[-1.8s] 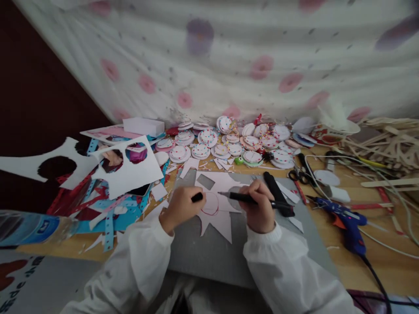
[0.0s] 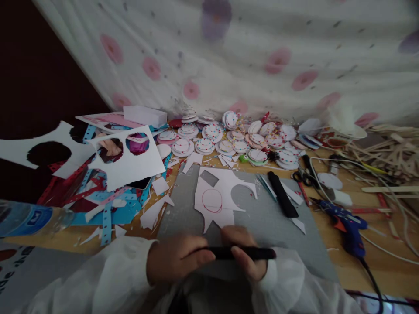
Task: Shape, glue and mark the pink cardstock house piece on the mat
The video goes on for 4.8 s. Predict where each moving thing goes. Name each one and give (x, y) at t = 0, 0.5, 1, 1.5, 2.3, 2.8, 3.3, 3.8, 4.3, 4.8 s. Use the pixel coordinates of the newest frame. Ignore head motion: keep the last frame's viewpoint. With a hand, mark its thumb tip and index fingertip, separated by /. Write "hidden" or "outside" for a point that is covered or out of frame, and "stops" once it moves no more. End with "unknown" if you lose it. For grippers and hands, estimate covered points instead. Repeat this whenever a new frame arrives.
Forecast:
black marker pen: (230, 253) (175, 186) (180, 185) (173, 181) stops
black utility knife: (282, 194) (281, 191) (268, 195) (267, 192) (257, 165) (246, 181) (249, 196) (249, 206) (248, 207) (245, 209)
left hand: (215, 259)/(196, 267) (169, 196)/(162, 198) (203, 203)/(203, 187) (206, 208)/(207, 187) (209, 182)/(209, 169) (209, 181)/(210, 169) (214, 189)/(210, 168) stops
right hand: (233, 259)/(234, 263) (279, 197)/(285, 191) (275, 203)/(269, 197) (272, 201)/(272, 201) (277, 167)/(262, 160) (240, 181)/(234, 174) (228, 193)/(227, 187) (228, 201)/(225, 193) (228, 201)/(224, 194) (225, 200)/(222, 197)

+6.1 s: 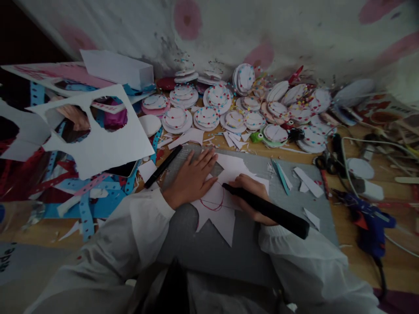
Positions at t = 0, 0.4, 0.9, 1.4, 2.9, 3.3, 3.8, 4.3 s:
black utility knife: (263, 207) (260, 214) (257, 221) (256, 226) (239, 246) (238, 249) (246, 256) (327, 256)
right hand: (234, 196)/(232, 192) (232, 198)/(229, 195) (231, 202)/(232, 204) (230, 205)/(231, 206) (224, 214)/(224, 217) (221, 216)/(223, 218) (225, 223)/(229, 219) (295, 214)/(300, 208)

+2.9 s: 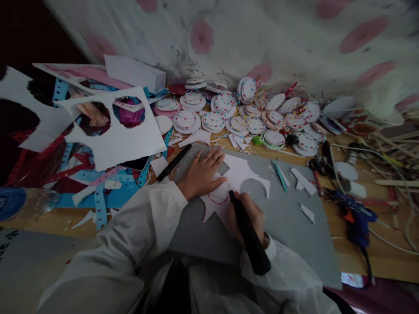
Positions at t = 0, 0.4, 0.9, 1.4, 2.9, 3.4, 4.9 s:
black utility knife: (247, 230) (246, 234) (253, 240) (323, 240) (274, 167) (271, 167) (271, 194)
pink cardstock piece with red circle: (225, 189) (226, 189) (227, 188) (227, 187) (224, 199) (223, 199) (215, 203)
right hand: (233, 203)/(233, 206) (230, 206)/(231, 208) (233, 212)/(237, 209) (295, 205)/(299, 201) (275, 161)/(258, 152) (268, 163)/(261, 156) (244, 184)/(240, 178)

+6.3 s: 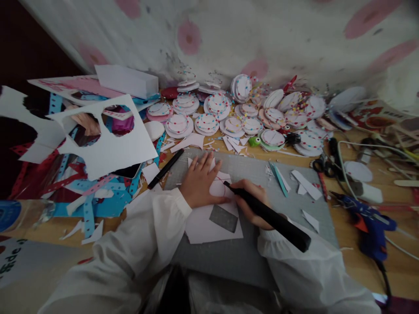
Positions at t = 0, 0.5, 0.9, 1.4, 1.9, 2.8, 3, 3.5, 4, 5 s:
black utility knife: (264, 212) (263, 217) (257, 223) (254, 228) (248, 235) (239, 250) (266, 247) (326, 267) (302, 255) (243, 211)
pink cardstock piece with red circle: (207, 210) (207, 210) (207, 210) (207, 211) (207, 210) (207, 210) (207, 210) (213, 211) (212, 204) (206, 190)
left hand: (230, 201)/(221, 162) (225, 191)/(221, 161) (219, 181)/(221, 162) stops
right hand: (237, 197)/(231, 192) (237, 200)/(232, 194) (233, 204)/(232, 200) (232, 204)/(232, 202) (229, 207)/(232, 207) (223, 216)/(226, 214) (233, 220)/(233, 219) (286, 230)/(290, 224) (260, 215)/(266, 212) (214, 189)/(219, 188)

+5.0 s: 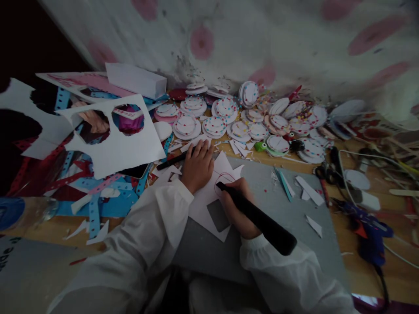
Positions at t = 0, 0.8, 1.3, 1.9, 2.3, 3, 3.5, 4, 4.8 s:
black utility knife: (253, 215) (251, 221) (253, 224) (251, 220) (253, 224) (256, 227) (257, 226) (263, 228) (273, 231)
right hand: (224, 192)/(228, 191) (223, 199)/(223, 196) (224, 203)/(224, 202) (223, 204)/(223, 201) (224, 208)/(227, 207) (228, 215)/(228, 210) (228, 215)/(229, 211) unknown

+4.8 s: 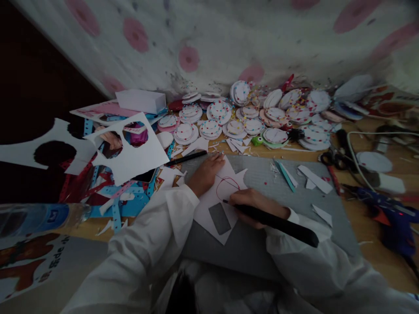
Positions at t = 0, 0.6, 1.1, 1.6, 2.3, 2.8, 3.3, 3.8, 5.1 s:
black utility knife: (268, 220) (296, 179) (312, 177) (312, 179) (259, 204) (258, 208) (259, 208) (259, 210) (266, 216)
pink cardstock piece with red circle: (214, 194) (217, 195) (219, 198) (218, 172) (219, 177) (219, 179) (220, 179) (220, 178) (219, 183)
left hand: (214, 169)/(227, 162) (215, 170)/(221, 158) (207, 208)/(209, 186) (209, 164)/(217, 152) (210, 167)/(218, 160) (211, 168)/(219, 159) (208, 178)/(219, 160) (209, 177)/(218, 162) (207, 178)/(220, 168)
right hand: (241, 212)/(238, 214) (264, 177)/(265, 173) (279, 168)/(284, 165) (278, 166)/(284, 164) (229, 192)/(229, 187) (229, 195)/(226, 191) (230, 196)/(227, 192) (230, 197)/(227, 195) (237, 209)/(233, 208)

